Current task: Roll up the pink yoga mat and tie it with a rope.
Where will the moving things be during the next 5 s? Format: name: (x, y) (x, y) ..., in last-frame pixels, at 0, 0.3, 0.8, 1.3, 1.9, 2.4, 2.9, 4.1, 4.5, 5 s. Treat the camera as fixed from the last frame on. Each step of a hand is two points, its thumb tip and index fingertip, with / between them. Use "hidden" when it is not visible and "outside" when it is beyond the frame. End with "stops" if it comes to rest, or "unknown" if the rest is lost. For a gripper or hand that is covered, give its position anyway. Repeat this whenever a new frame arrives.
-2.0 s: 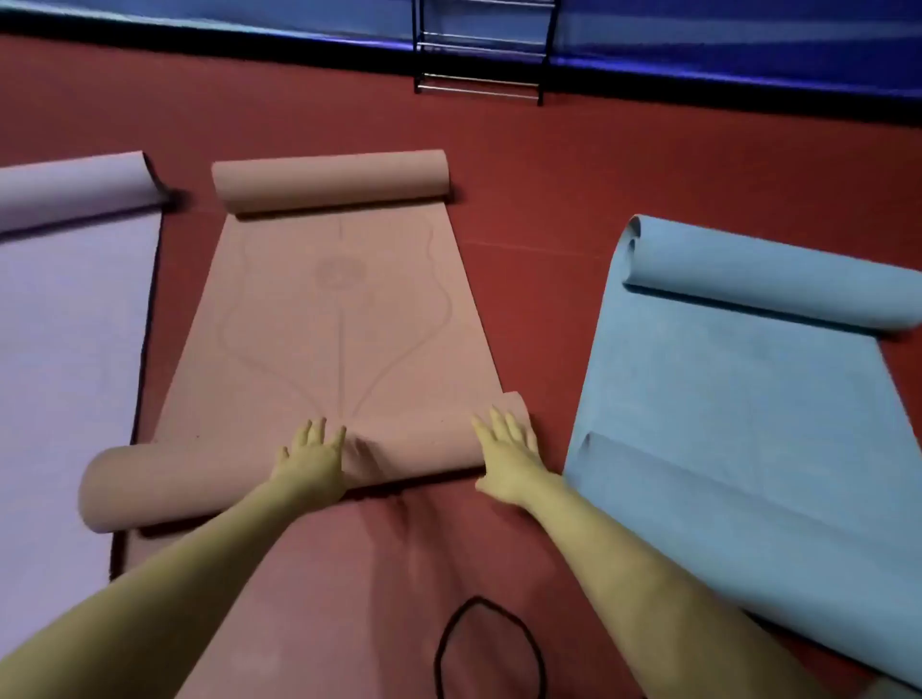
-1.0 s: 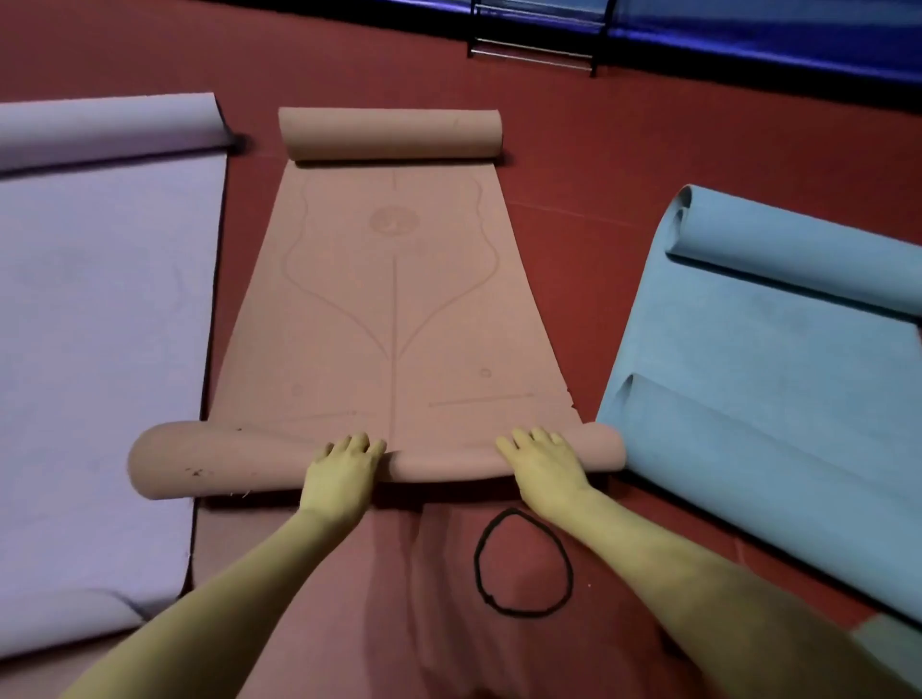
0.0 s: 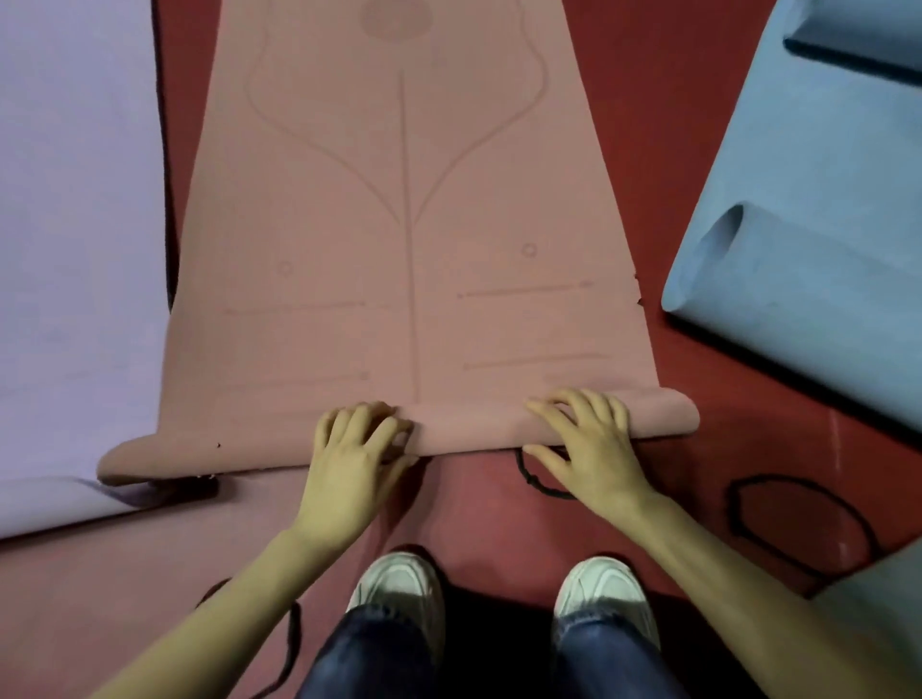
pink yoga mat: (406, 238) (410, 281) (420, 293) (421, 286) (422, 286) (422, 277) (422, 271) (417, 231) (418, 224) (419, 215)
left hand: (413, 453)/(399, 429) (404, 491)/(402, 460) (424, 518)/(414, 498) (405, 482)/(392, 477) (418, 500)/(400, 478) (415, 481)/(398, 456) (412, 456)/(395, 450) (411, 433)/(391, 410) (403, 417)/(403, 401) (407, 406)/(388, 390)
right hand: (529, 441)/(531, 403) (523, 476)/(528, 449) (550, 505)/(548, 493) (535, 456)/(559, 440) (530, 478)/(543, 456) (527, 442)/(536, 440) (522, 457)/(529, 438) (500, 400)/(500, 380) (499, 430)/(503, 391) (492, 395)/(498, 365)

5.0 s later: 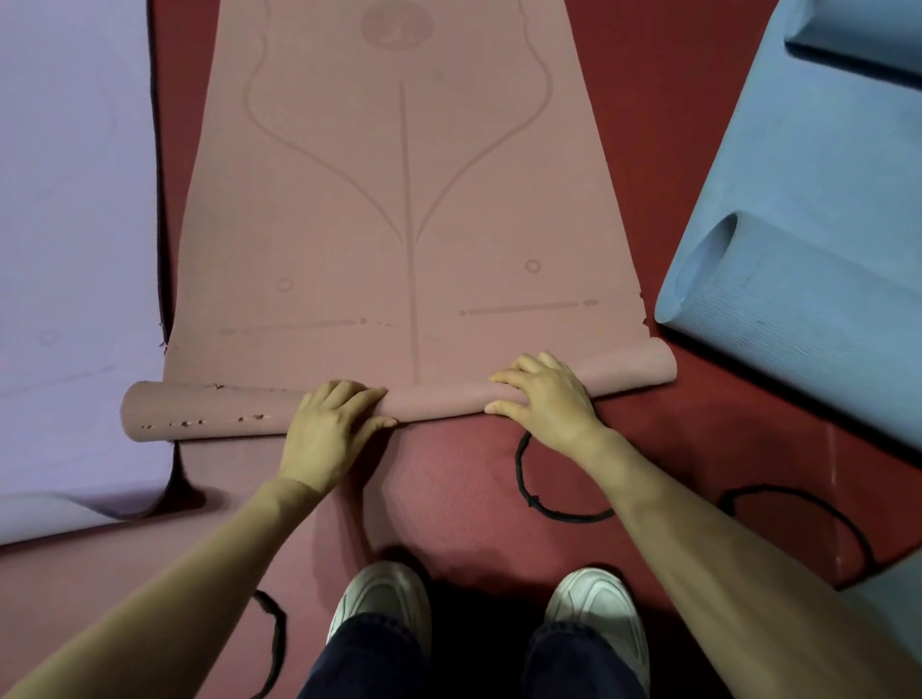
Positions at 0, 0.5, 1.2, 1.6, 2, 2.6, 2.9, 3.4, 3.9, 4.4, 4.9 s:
pink yoga mat: (409, 216) (421, 272) (419, 260) (421, 255) (422, 251) (421, 221) (418, 212) (418, 196) (421, 206) (434, 276) (436, 265)
left hand: (394, 410)/(377, 394) (402, 483)/(397, 461) (400, 472)/(388, 443) (399, 456)/(390, 425) (400, 444)/(384, 421) (394, 412)/(390, 397) (407, 388)/(396, 371) (403, 367)/(396, 366) (407, 405)/(386, 374) (426, 505)/(412, 468) (413, 488)/(397, 447)
right hand: (482, 399)/(489, 369) (504, 483)/(507, 459) (490, 467)/(484, 430) (473, 457)/(473, 415) (473, 436)/(471, 388) (467, 406)/(456, 368) (469, 394)/(464, 362) (469, 386)/(452, 338) (469, 396)/(455, 346) (501, 505)/(492, 453) (501, 461)/(493, 411)

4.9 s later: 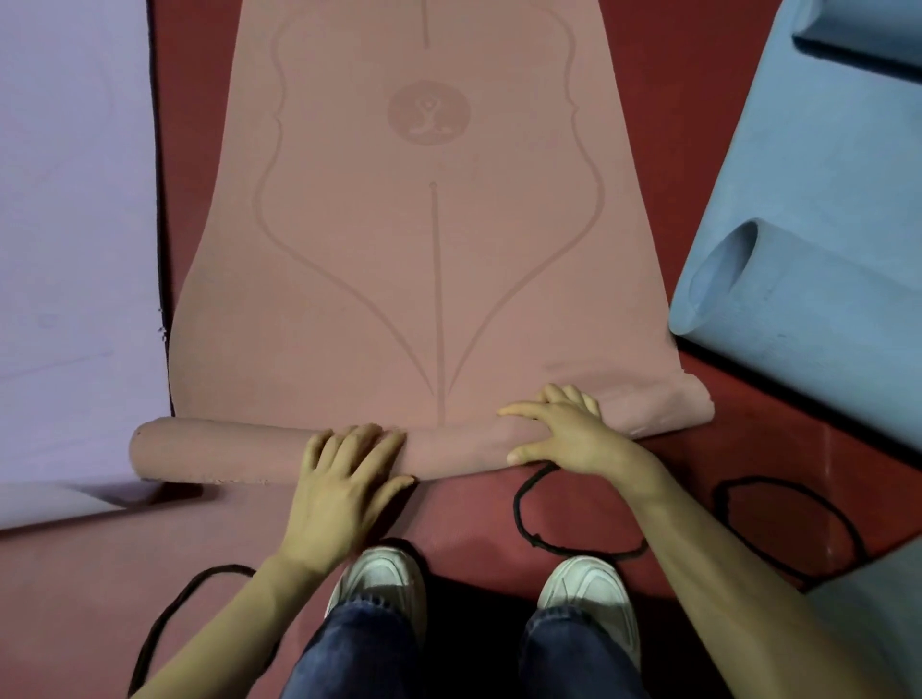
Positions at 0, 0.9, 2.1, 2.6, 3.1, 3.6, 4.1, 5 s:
pink yoga mat: (436, 252) (435, 232) (431, 176) (429, 166) (435, 242) (440, 244) (437, 214) (432, 171)
left hand: (411, 473)/(396, 433) (405, 437)/(389, 401) (396, 359)/(386, 323) (402, 355)/(367, 326) (393, 460)/(367, 416) (398, 464)/(374, 419) (393, 404)/(382, 366) (410, 368)/(385, 317)
right hand: (499, 449)/(492, 399) (481, 422)/(480, 373) (488, 394)/(481, 314) (481, 359)/(476, 291) (498, 478)/(494, 407) (497, 457)/(508, 404) (490, 431)/(496, 378) (475, 383)/(475, 299)

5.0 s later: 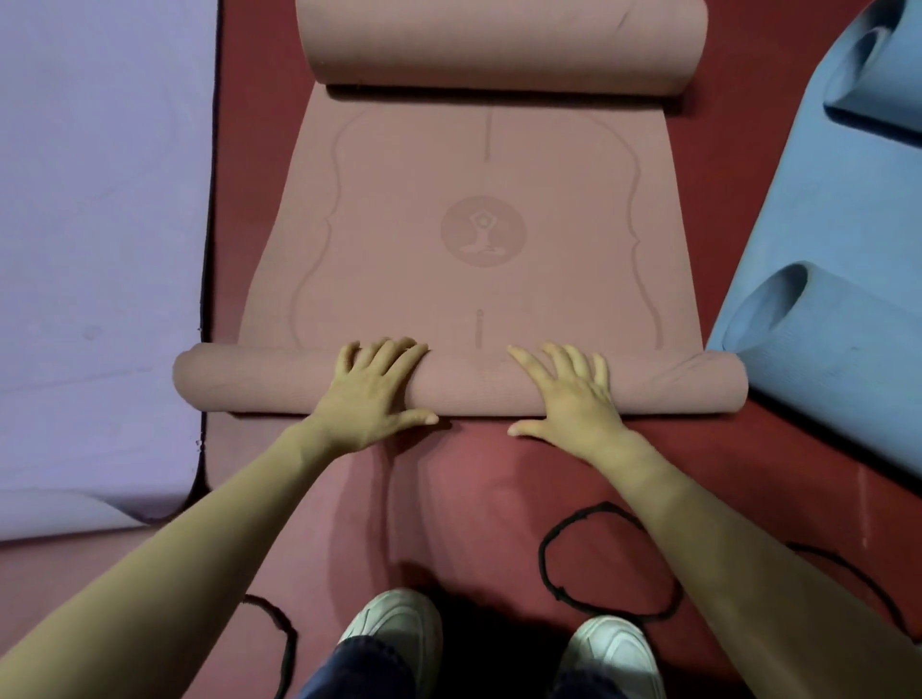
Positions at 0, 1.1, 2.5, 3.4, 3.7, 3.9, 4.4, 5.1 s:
pink yoga mat: (480, 216) (474, 296) (479, 259) (473, 268) (471, 317) (473, 326) (475, 303) (475, 287)
left hand: (446, 406)/(420, 351) (423, 520)/(397, 457) (426, 430)/(411, 384) (429, 465)/(396, 402) (418, 526)/(389, 456) (418, 536)/(390, 465) (419, 490)/(398, 429) (428, 452)/(403, 391)
right hand: (505, 424)/(511, 340) (503, 523)/(529, 441) (505, 452)/(517, 389) (502, 471)/(512, 396) (495, 539)/(507, 455) (496, 541)/(516, 458) (517, 492)/(531, 400) (520, 451)/(533, 366)

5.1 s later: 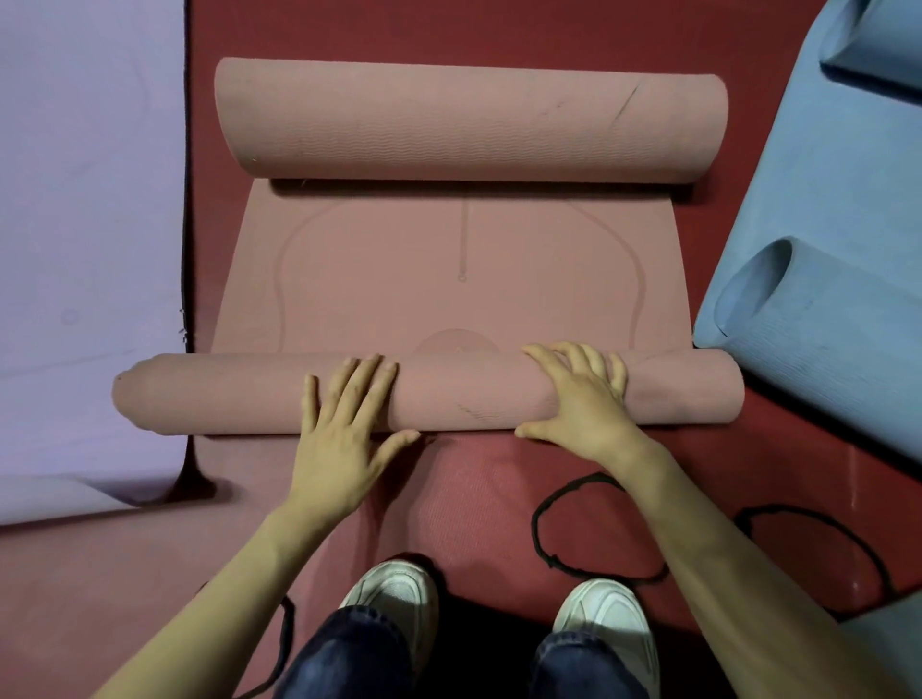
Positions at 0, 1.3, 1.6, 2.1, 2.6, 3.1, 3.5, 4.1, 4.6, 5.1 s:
pink yoga mat: (461, 257) (455, 307) (461, 331) (464, 308) (464, 298) (466, 285) (463, 277) (455, 367) (452, 358) (451, 333)
left hand: (417, 426)/(391, 366) (416, 486)/(380, 416) (418, 509)/(393, 426) (412, 432)/(397, 391) (432, 399)/(405, 348) (446, 421)/(408, 332) (440, 391)/(413, 304) (421, 503)/(401, 415) (423, 434)/(405, 373) (431, 391)/(399, 337)
right hand: (511, 422)/(522, 337) (517, 498)/(537, 407) (521, 518)/(540, 419) (509, 467)/(526, 367) (504, 463)/(528, 369) (517, 418)/(532, 319) (518, 395)/(529, 302) (526, 510)/(530, 414) (527, 482)/(540, 374) (525, 457)/(549, 350)

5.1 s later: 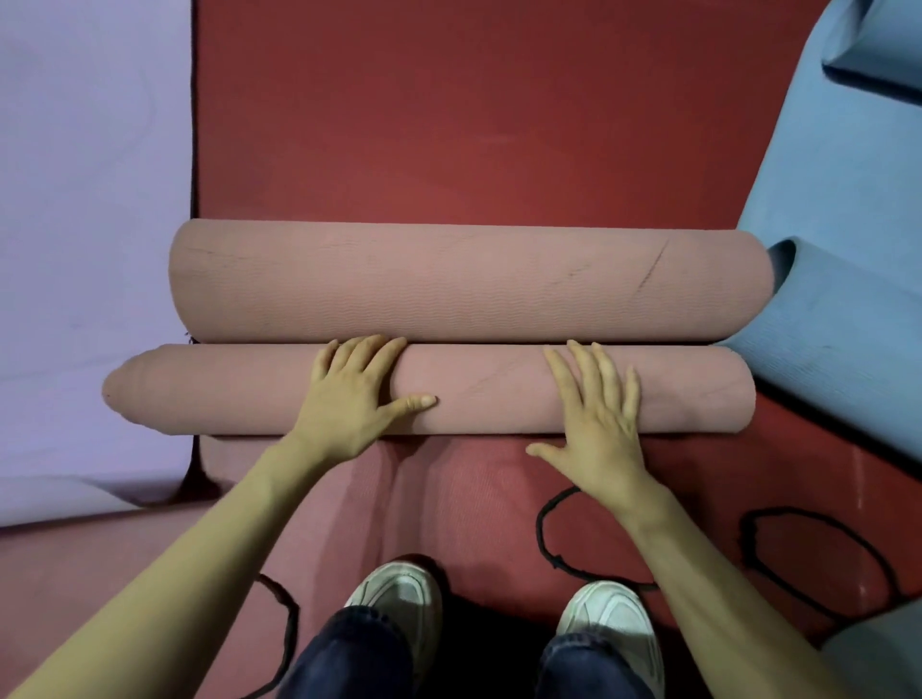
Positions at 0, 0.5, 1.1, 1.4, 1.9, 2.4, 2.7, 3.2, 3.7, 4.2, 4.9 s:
pink yoga mat: (454, 334) (455, 322) (463, 246) (463, 250) (452, 340) (451, 359) (451, 341) (456, 279) (452, 278) (446, 298) (439, 379)
left hand: (434, 393)/(402, 339) (439, 431)/(393, 345) (430, 373)/(400, 317) (421, 387)/(403, 293) (400, 482)/(384, 392) (398, 483)/(397, 397) (401, 389)/(374, 358) (426, 402)/(394, 327) (416, 368)/(383, 274) (394, 395)/(377, 302) (396, 486)/(371, 394)
right hand: (528, 458)/(551, 351) (502, 342)/(537, 326) (506, 404)/(537, 306) (524, 381)/(529, 284) (529, 491)/(523, 390) (498, 399)/(518, 364) (503, 341)/(517, 331) (498, 325)/(520, 264) (523, 373)/(532, 258) (535, 390)/(530, 295) (496, 475)/(520, 382)

